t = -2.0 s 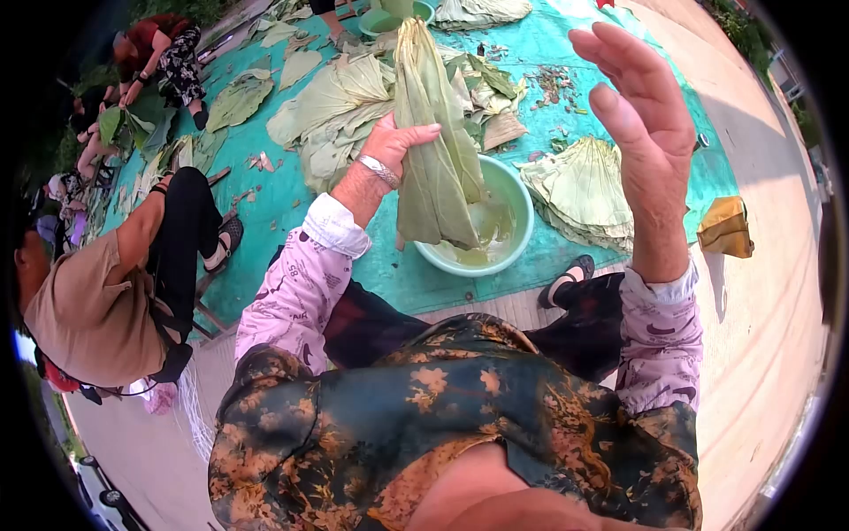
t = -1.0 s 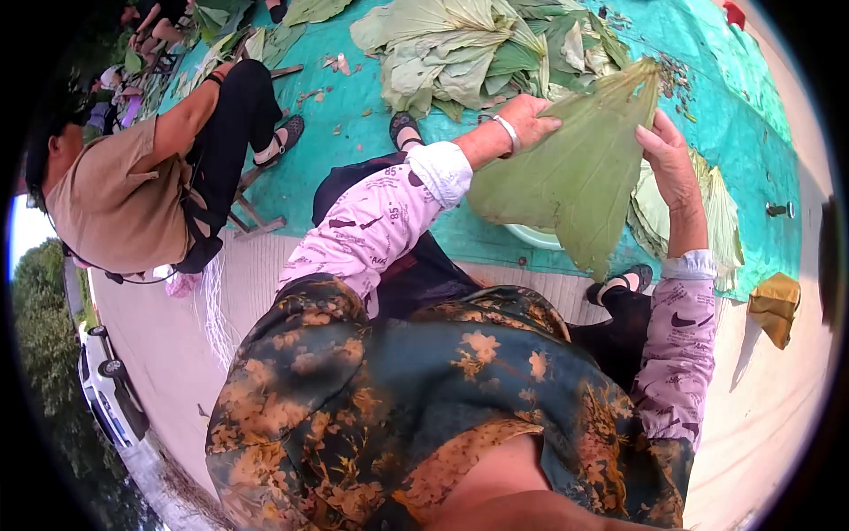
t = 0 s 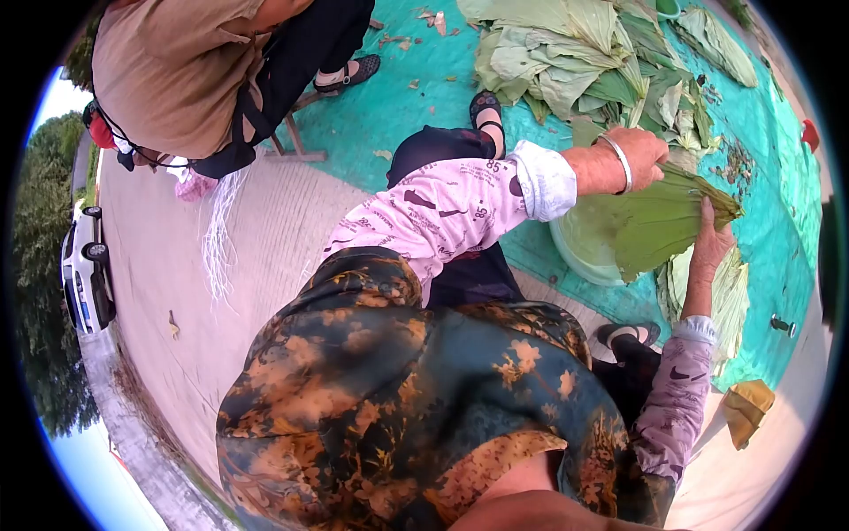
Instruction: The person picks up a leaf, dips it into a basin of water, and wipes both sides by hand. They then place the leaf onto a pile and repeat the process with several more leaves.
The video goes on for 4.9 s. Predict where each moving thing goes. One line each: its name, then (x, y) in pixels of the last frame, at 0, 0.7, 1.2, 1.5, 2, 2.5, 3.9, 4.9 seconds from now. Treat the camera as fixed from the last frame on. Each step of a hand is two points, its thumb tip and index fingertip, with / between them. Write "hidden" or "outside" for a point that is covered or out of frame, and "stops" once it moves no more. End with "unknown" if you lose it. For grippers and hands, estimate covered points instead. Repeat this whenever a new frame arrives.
pale olive folded lotus leaf: (657, 219) (600, 208) (602, 213) (625, 210) (606, 217) (594, 218) (646, 234) (636, 222)
left hand: (658, 179)/(656, 161) (652, 97)/(648, 95) (653, 114)/(651, 110) (652, 116)/(649, 113) (658, 131)/(652, 128) (653, 152)/(649, 146) (644, 170)/(656, 153) (638, 189)/(637, 176)
right hand: (705, 201)/(706, 193) (598, 230)/(599, 226) (610, 217)/(608, 214) (677, 205)/(677, 199) (644, 229)/(649, 229) (621, 231)/(620, 229) (680, 224)/(685, 215) (661, 239)/(665, 237)

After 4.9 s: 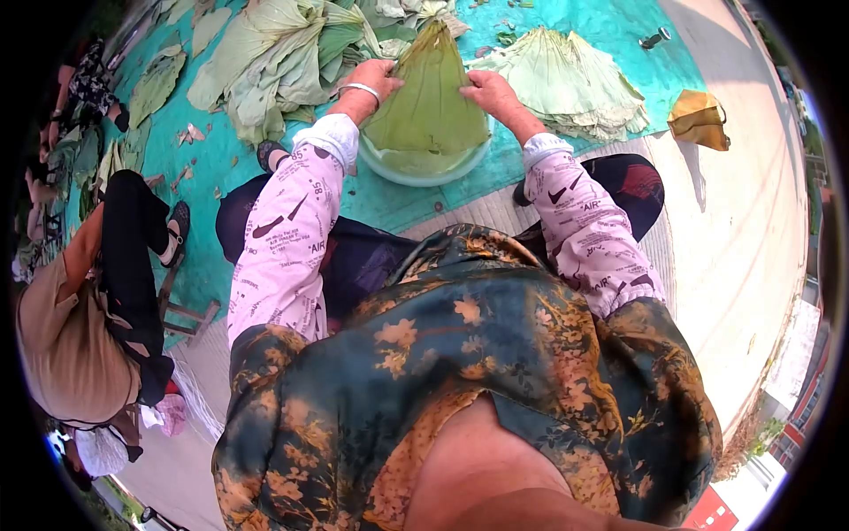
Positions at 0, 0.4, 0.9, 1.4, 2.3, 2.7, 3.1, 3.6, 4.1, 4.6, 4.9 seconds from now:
pale olive folded lotus leaf: (427, 106) (425, 106) (443, 56) (571, 90) (571, 136) (574, 144) (595, 123) stops
bunch of wilted lotus leaves: (424, 16) (424, 16) (424, 16) (424, 16) (424, 16) (424, 16) (424, 16) (424, 16) (424, 16) (397, 36) (401, 40)
left hand: (399, 86)/(390, 78) (385, 95)/(385, 82) (400, 46)/(389, 41) (567, 57)/(560, 55) (564, 93)/(558, 81) (569, 123)/(588, 99) (560, 118)/(571, 100) (331, 82)/(329, 59) (404, 86)/(389, 45) (384, 82)/(391, 47) (377, 74)/(389, 50)
right hand: (460, 93)/(464, 89) (463, 80)/(465, 71) (495, 19)/(493, 9) (617, 54)/(617, 49) (614, 92)/(620, 91) (615, 96)/(626, 91) (575, 101)/(591, 92) (584, 115)/(601, 107) (549, 132)/(565, 120) (610, 121)/(627, 118) (588, 122)/(604, 114)

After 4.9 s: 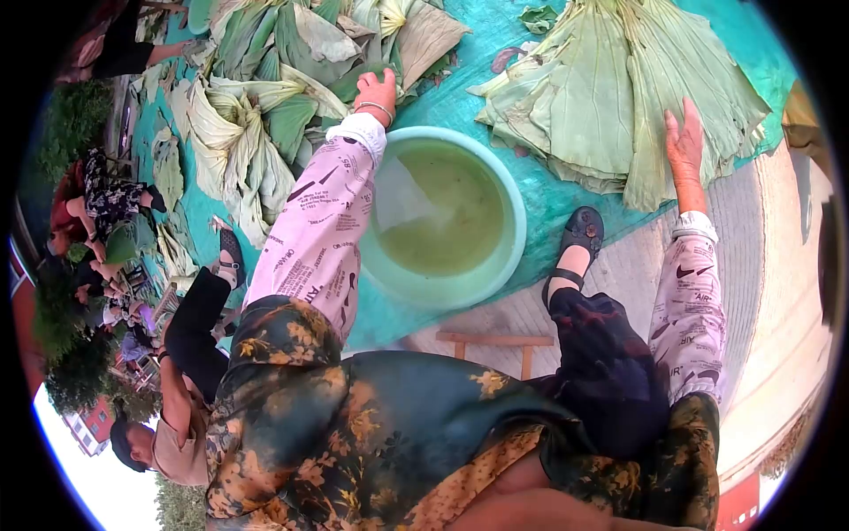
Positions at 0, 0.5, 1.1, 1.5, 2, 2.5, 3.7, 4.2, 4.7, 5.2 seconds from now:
large veined lotus leaf, dark green inside: hidden (344, 48) (144, 177) (160, 257) (192, 278) (193, 246) (292, 219) (281, 280) (296, 278) (296, 278)
smooth green lotus leaf: hidden (397, 78) (250, 142) (189, 200) (203, 214) hidden (270, 176) (265, 198) stops
bunch of wilted lotus leaves: (398, 46) (282, 139) (161, 315) (186, 338) (211, 354) (221, 321) (322, 217) stops
leaf bundle tied with white string: hidden hidden (214, 331) (214, 331) (214, 331) (214, 331) (214, 331) (214, 331) (214, 331) (207, 294)
left hand: (387, 106)/(388, 71) (288, 95)/(285, 70) (130, 243)/(117, 227) (142, 297)/(134, 287) (165, 307)/(156, 298) (161, 288)/(155, 279) (305, 248)/(307, 249) (280, 304)/(278, 303) (236, 288)/(248, 284) (227, 279)/(229, 275)
right hand: (668, 115)/(687, 98) (657, 161)/(673, 143) (670, 288)/(695, 268) (678, 421)/(724, 412) (390, 462)/(359, 472) (367, 400)/(335, 377) (354, 377)/(314, 351) (346, 382)/(308, 354) (369, 316)/(342, 270) (364, 296)/(339, 251)

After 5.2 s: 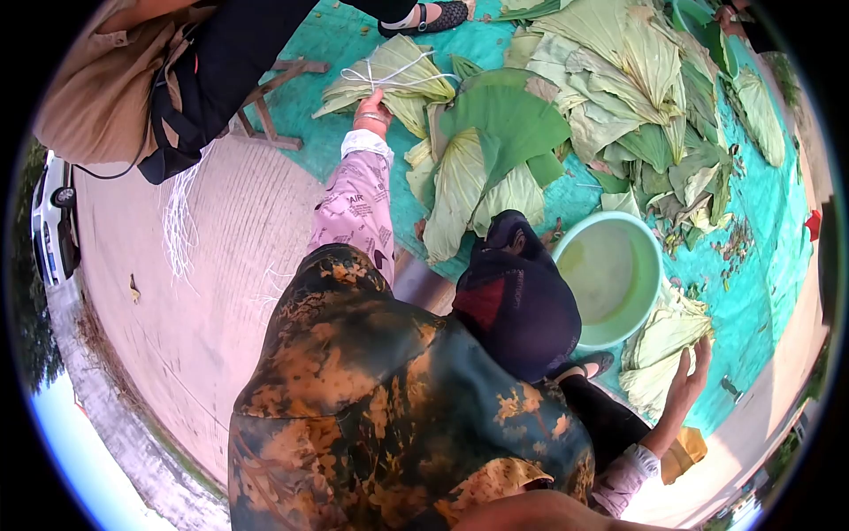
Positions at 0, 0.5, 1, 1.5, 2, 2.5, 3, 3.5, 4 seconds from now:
large veined lotus leaf, dark green inside: (455, 190) (455, 190) (453, 195) (451, 151) (702, 335) (710, 381) (657, 399) (624, 398) (628, 373)
leaf bundle tied with white string: (393, 80) (453, 32) (477, 27) (492, 25) stops
left hand: (378, 90)/(378, 89) (434, 44)/(433, 28) (451, 165)/(441, 166) (454, 146)/(445, 132) (658, 285)/(674, 287) (680, 376)/(695, 362) (702, 268)/(709, 224) (660, 355)/(666, 342) (658, 299)/(666, 287)
right hand: (688, 352)/(707, 337) (692, 367)/(713, 351) (692, 372)/(712, 356) (691, 381)/(712, 366) (660, 403)/(683, 357) (721, 392)/(725, 372) (706, 418)/(712, 405) (684, 402)/(687, 389) (692, 388)/(692, 378)

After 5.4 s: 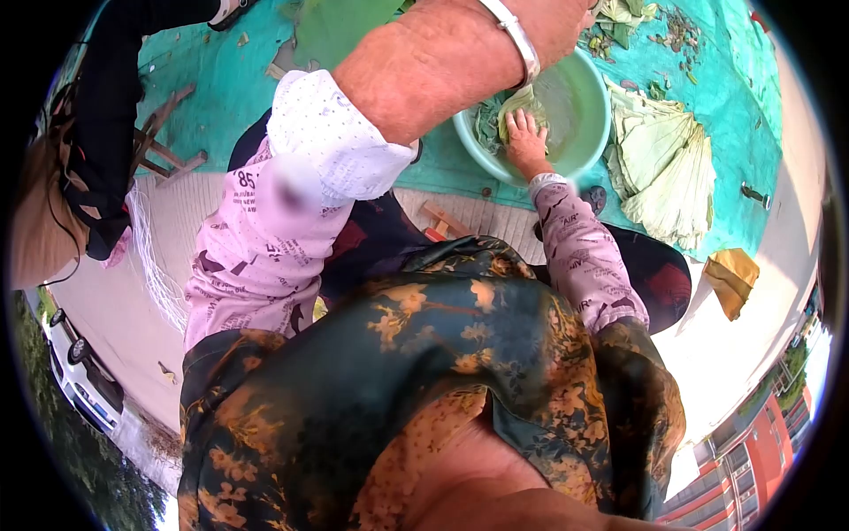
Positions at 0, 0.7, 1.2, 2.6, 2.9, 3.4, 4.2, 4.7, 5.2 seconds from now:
large veined lotus leaf, dark green inside: (511, 119) (521, 108) (546, 101) (561, 117) (555, 126) (557, 112) (562, 93) (558, 92) (554, 89)
left hand: (582, 13)/outside outside (555, 4)/outside (550, 130)/(569, 90) (565, 116)/(575, 92) (549, 90)/(561, 84) (500, 34)/(504, 32) (499, 23)/(491, 19) (505, 13)/(496, 7)
right hand: (514, 137)/(510, 113) (560, 103)/(561, 98) (571, 82)/(577, 71) (618, 99)/(605, 93) (591, 98)/(591, 85) (597, 114)/(600, 107) (617, 115)/(620, 109) (625, 116)/(629, 112) (632, 118)/(634, 106)

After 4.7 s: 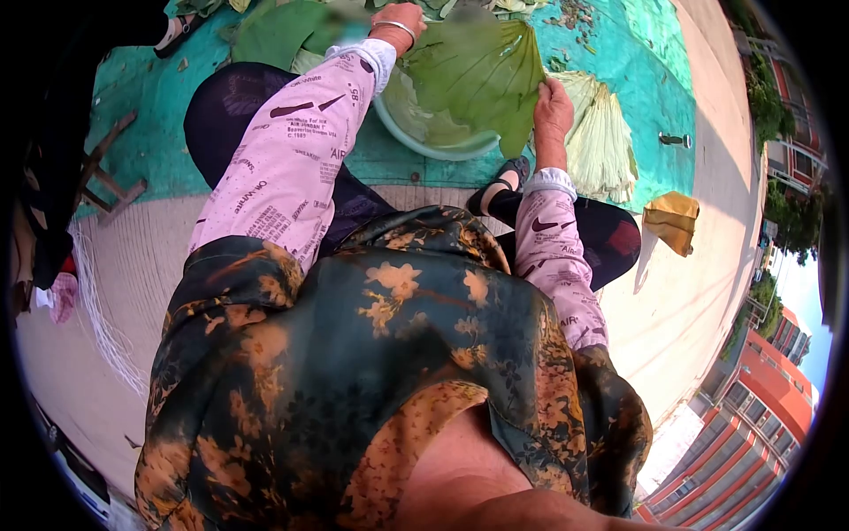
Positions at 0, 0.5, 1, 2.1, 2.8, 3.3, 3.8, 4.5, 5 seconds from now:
large veined lotus leaf, dark green inside: (478, 77) (474, 75) (582, 106) (571, 153) (600, 149) (591, 161) stops
smooth green lotus leaf: (279, 33) (279, 33) (279, 33) (279, 33) (279, 33) (279, 33) (279, 33) (279, 33) (165, 24)
left hand: (420, 24)/(412, 22) (425, 14)/(416, 11) (556, 46)/(549, 43) (559, 84)/(554, 80) (558, 109)/(557, 84) (205, 15)/(214, 0) (222, 140)/(216, 135) (230, 120)/(226, 128) (141, 47)/(148, 36)
right hand: (541, 85)/(544, 81) (547, 87)/(547, 78) (641, 135)/(641, 131) (634, 166)/(636, 165) (602, 159)/(621, 157) (585, 223)/(598, 221) (638, 284)/(646, 273) (564, 132)/(573, 88) (551, 102)/(560, 49)

